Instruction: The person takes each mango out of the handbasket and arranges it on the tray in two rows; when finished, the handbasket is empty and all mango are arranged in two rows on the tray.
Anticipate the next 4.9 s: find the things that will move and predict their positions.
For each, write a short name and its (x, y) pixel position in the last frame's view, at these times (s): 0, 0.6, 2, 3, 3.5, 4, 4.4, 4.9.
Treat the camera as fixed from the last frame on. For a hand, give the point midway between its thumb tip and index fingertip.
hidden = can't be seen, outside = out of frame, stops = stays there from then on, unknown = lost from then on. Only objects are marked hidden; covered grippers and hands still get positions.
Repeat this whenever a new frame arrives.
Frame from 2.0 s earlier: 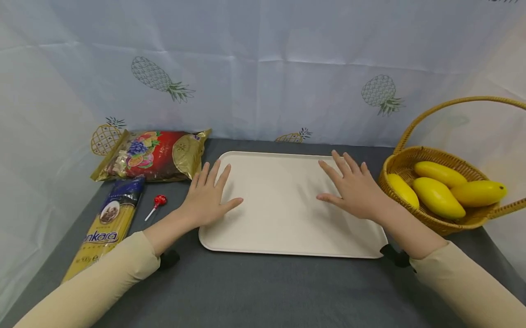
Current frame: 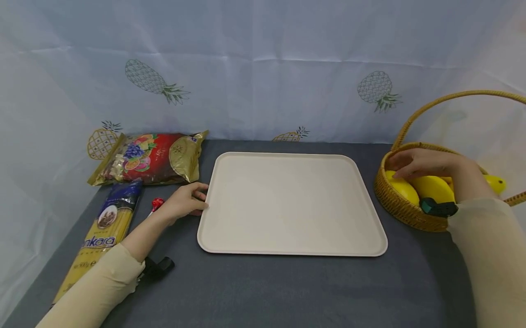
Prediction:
yellow mango: (403, 189) (403, 188) (411, 169) (345, 152) (300, 163) (274, 165) (265, 165) (263, 165)
right hand: (393, 170) (394, 179) (408, 155) (345, 136) (299, 147) (271, 151) (263, 150) (261, 150)

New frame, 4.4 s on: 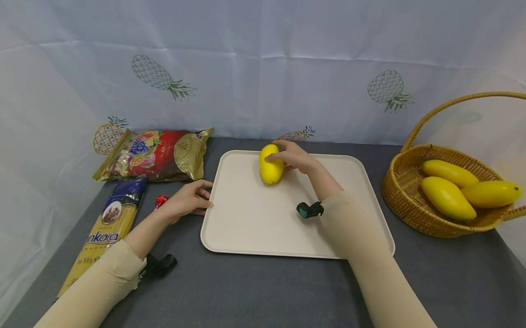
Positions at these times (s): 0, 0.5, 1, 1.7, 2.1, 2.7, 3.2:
right hand: (269, 149) (267, 149) (266, 149) (268, 148) (283, 143) (324, 125) (395, 107)

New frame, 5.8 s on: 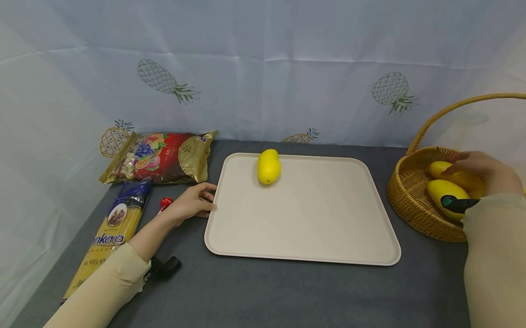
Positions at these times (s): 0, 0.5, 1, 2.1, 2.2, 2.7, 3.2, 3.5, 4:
yellow mango: (455, 174) (454, 171) (454, 170) (412, 149) (407, 147) (375, 147) (344, 155) (329, 159) (313, 159)

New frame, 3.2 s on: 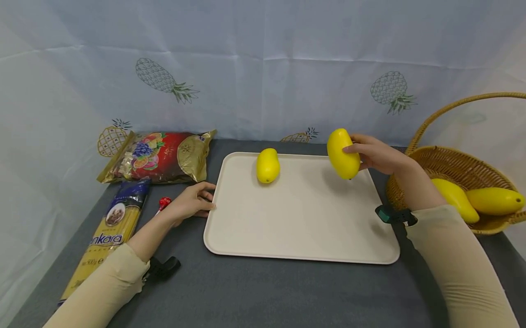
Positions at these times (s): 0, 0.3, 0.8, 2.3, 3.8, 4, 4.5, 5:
yellow mango: (344, 154) (328, 158) (312, 159) (294, 163) (297, 164) stops
right hand: (344, 143) (329, 147) (313, 149) (296, 156) (301, 157) (302, 156) (305, 156) (308, 157)

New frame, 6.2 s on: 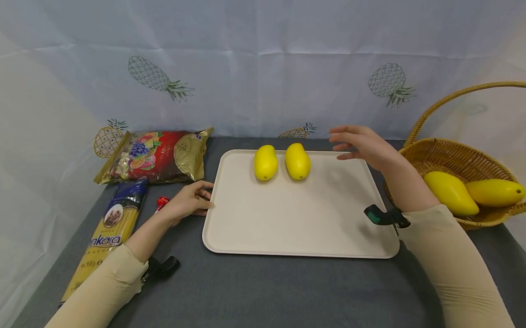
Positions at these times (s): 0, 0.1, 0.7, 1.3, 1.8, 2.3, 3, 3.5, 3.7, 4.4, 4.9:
yellow mango: (451, 193) (451, 193) (451, 193) (451, 193) (451, 193) (451, 193) (450, 192) (445, 191) (444, 190) (438, 169) (394, 158)
right hand: (332, 131) (338, 128) (375, 123) (409, 123) (427, 129) (449, 150) (437, 166) (430, 177) (431, 178) (434, 154) (394, 140)

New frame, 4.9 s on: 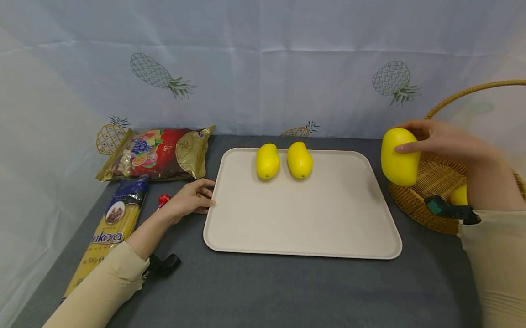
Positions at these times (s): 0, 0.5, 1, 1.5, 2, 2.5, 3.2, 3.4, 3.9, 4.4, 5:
yellow mango: (400, 158) (349, 170) (316, 180) (284, 200) (273, 209) (271, 213) (270, 208) (269, 205) (270, 212) stops
right hand: (398, 139) (344, 154) (307, 166) (269, 191) (257, 210) (253, 216) (274, 197) (278, 201) (277, 203) (273, 201) (271, 199)

